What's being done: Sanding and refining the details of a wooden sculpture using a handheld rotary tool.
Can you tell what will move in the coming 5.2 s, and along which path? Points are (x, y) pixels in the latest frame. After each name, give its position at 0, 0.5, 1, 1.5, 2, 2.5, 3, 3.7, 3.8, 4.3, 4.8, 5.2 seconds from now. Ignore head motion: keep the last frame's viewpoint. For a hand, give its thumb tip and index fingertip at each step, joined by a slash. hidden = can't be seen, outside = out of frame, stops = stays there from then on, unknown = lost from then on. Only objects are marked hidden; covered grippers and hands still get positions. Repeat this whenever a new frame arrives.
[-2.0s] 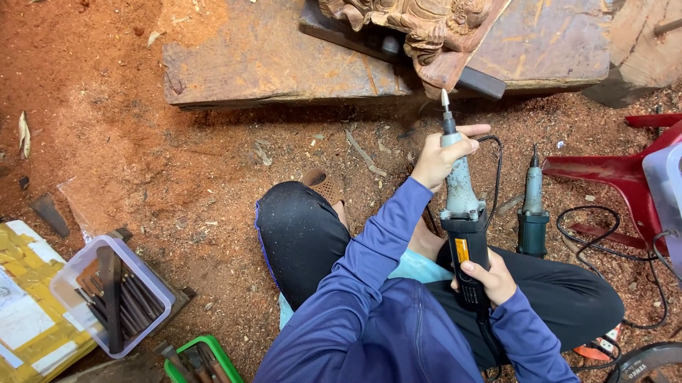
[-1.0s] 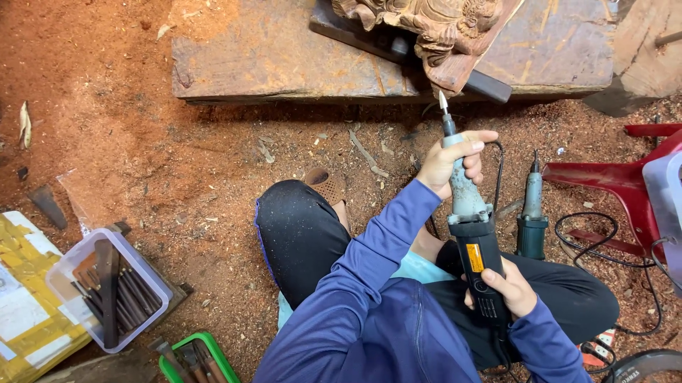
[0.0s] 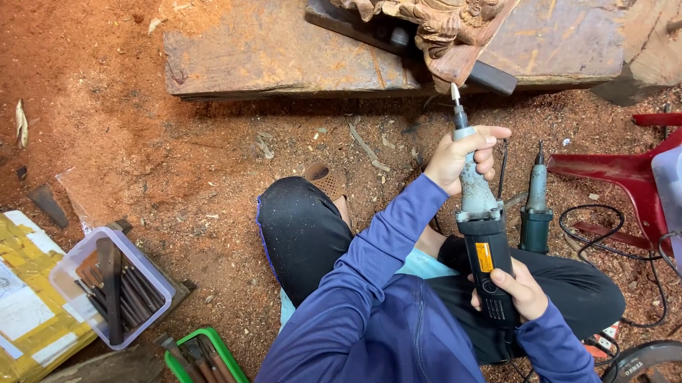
grey and black rotary tool with orange label: (481, 219) (481, 220) (446, 203) (446, 201) (452, 205) (456, 189) (453, 188) (457, 190) (455, 190) (459, 191) (441, 197) (438, 208)
left hand: (493, 142)/(508, 134) (495, 144)/(509, 136) (458, 133)/(464, 144) (464, 139)/(461, 138) (470, 146)/(468, 146) (471, 134)/(462, 134) (467, 134)/(462, 135) (475, 137)/(471, 136) (470, 138)/(466, 138) (478, 138)/(472, 137) (459, 147)/(462, 132) (437, 149)/(441, 145)
right hand: (491, 271)/(481, 269) (491, 270)/(478, 266) (440, 247)/(446, 236) (434, 241)/(443, 231) (440, 243)/(448, 231) (447, 226)/(461, 207) (444, 226)/(455, 202) (444, 224)/(455, 197) (444, 224)/(454, 198) (445, 225)/(455, 201) (439, 245)/(437, 232) (510, 310)/(502, 313)

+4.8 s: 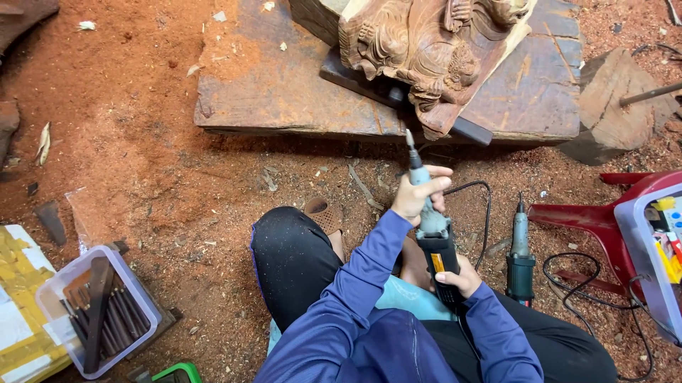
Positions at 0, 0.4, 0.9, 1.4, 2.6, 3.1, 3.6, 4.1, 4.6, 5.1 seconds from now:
grey and black rotary tool with orange label: (434, 232) (431, 239) (433, 244) (432, 242) (363, 190) (354, 191) (352, 189) (375, 188) (373, 211) (419, 232)
left hand: (449, 185)/(451, 174) (430, 186)/(434, 183) (436, 192)/(440, 186) (437, 194)/(439, 192) (377, 128)/(385, 122) (377, 129)/(384, 128) (374, 129)/(380, 129) (385, 135)/(382, 134) (401, 157)/(402, 152) (435, 163)/(435, 157)
right hand: (431, 279)/(430, 267) (498, 335)/(490, 338) unknown

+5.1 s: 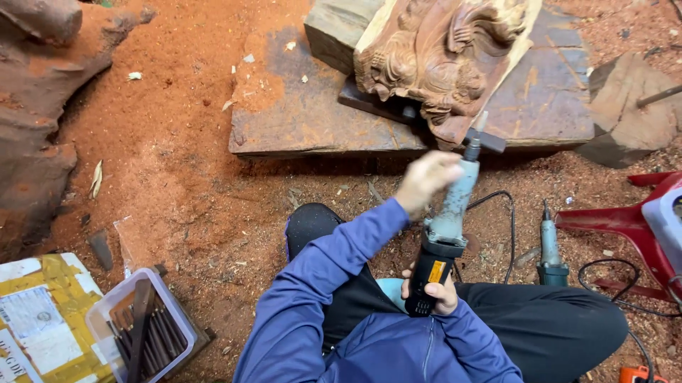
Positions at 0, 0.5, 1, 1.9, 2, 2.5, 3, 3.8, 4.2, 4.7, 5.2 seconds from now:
grey and black rotary tool with orange label: (445, 238) (524, 242) (532, 231) (542, 235) (540, 234) (536, 232) (522, 234) (511, 234) (484, 232) (409, 216) (389, 210)
carved wooden sculpture: (442, 51) (451, 49) (456, 63) (448, 57) (447, 59) (453, 49) (453, 44) (463, 47) (452, 67) stops
left hand: (456, 168)/(456, 163) (378, 48)/(353, 66) (380, 71)/(374, 73) (476, 129)/(458, 137) (475, 130)/(460, 137) (495, 110)/(481, 118) (437, 136)/(430, 137) (413, 77)/(400, 74) (383, 143)/(383, 129) (436, 157)/(429, 161) (417, 161)/(414, 153)
right hand: (428, 287)/(413, 263) (490, 289)/(475, 263) (496, 276)/(480, 250) (500, 281)/(486, 252) (500, 280)/(487, 251) (494, 279)/(480, 250) (488, 281)/(473, 255) (477, 279)/(464, 254) (459, 279)/(446, 257) (394, 265)/(392, 258) (375, 250)/(373, 243)

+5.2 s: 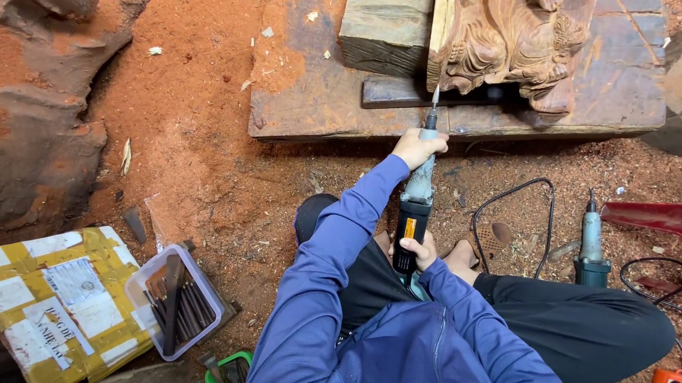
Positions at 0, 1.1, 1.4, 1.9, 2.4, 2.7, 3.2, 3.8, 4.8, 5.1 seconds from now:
grey and black rotary tool with orange label: (417, 200) (416, 200) (416, 201) (418, 200) (424, 205) (436, 224) (422, 221) (407, 209) (404, 203) (407, 202)
left hand: (450, 148)/(448, 138) (451, 148)/(448, 142) (451, 148)/(447, 143) (453, 148)/(447, 145) (465, 160)/(457, 153) (476, 172)/(476, 165) (465, 160)/(459, 161) (453, 152)/(450, 155) (453, 146)/(447, 153) (456, 146)/(450, 153)
right hand: (400, 242)/(398, 233) (395, 242)/(396, 232) (396, 240)/(396, 229) (398, 240)/(395, 231) (401, 247)/(398, 236) (415, 272)/(408, 257) (391, 294)/(399, 270) (370, 278)/(383, 258) (366, 269)/(379, 249) (369, 268)/(383, 247)

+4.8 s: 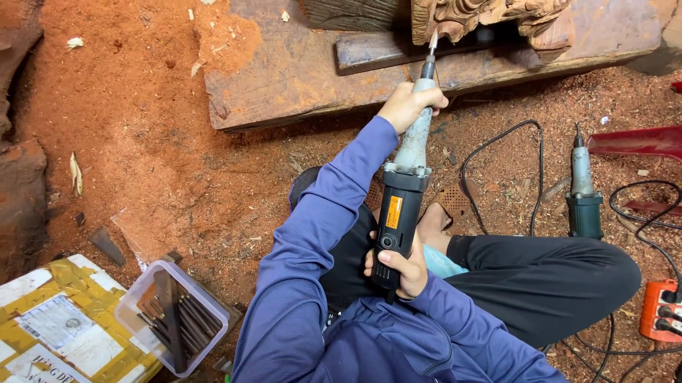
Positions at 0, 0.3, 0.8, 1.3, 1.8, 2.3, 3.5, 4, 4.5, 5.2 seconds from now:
grey and black rotary tool with orange label: (407, 174) (410, 174) (422, 182) (420, 172) (417, 168) (416, 170) (423, 167) (432, 169) (443, 183) (445, 200)
left hand: (452, 102)/(444, 111) (455, 101)/(448, 110) (466, 117)/(452, 104) (459, 115)/(449, 105) (454, 110)/(444, 101) (456, 111)/(439, 103) (464, 106)/(452, 105) (475, 106)/(462, 105) (494, 123)/(483, 115) (484, 136)/(475, 133)
right hand: (379, 254)/(388, 229) (381, 252)/(392, 226) (405, 238)/(409, 211) (410, 217)/(405, 210) (402, 209)/(403, 201) (402, 208)/(397, 201) (406, 209)/(404, 203) (419, 211)/(412, 204) (424, 223)/(417, 214) (445, 251)/(421, 251)

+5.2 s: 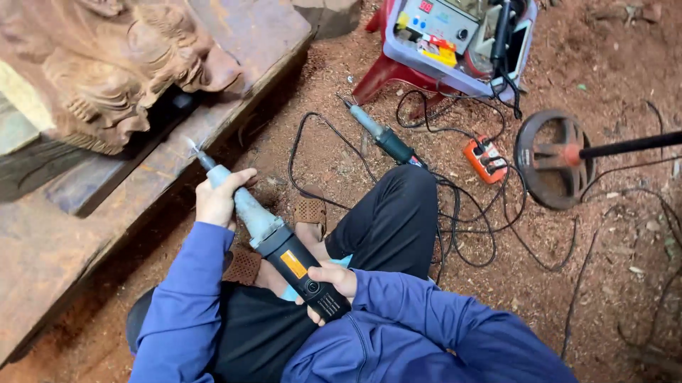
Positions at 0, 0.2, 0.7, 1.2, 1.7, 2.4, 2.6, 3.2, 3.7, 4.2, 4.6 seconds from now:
grey and black rotary tool with orange label: (272, 237) (270, 233) (244, 233) (215, 232) (215, 234) (231, 240) (279, 236) (300, 200) (291, 199) (295, 196) (303, 190)
left hand: (251, 173)/(245, 175) (239, 175)/(245, 169) (222, 165)/(224, 169) (193, 156)/(200, 159) (187, 157)/(196, 166) (200, 166)/(215, 149) (238, 166)/(244, 167) (282, 139)/(273, 139) (271, 138)/(262, 143) (277, 138)/(269, 142) (288, 131)/(284, 133)
right hand: (307, 273)/(297, 285) (328, 291)/(296, 259) (301, 316)/(277, 300) (259, 328)/(242, 295) (260, 331)/(243, 295) (281, 335)/(266, 293) (330, 307)/(310, 258) (321, 250)/(316, 232) (314, 249)/(309, 232) (316, 244)/(313, 231) (321, 239)/(317, 215)

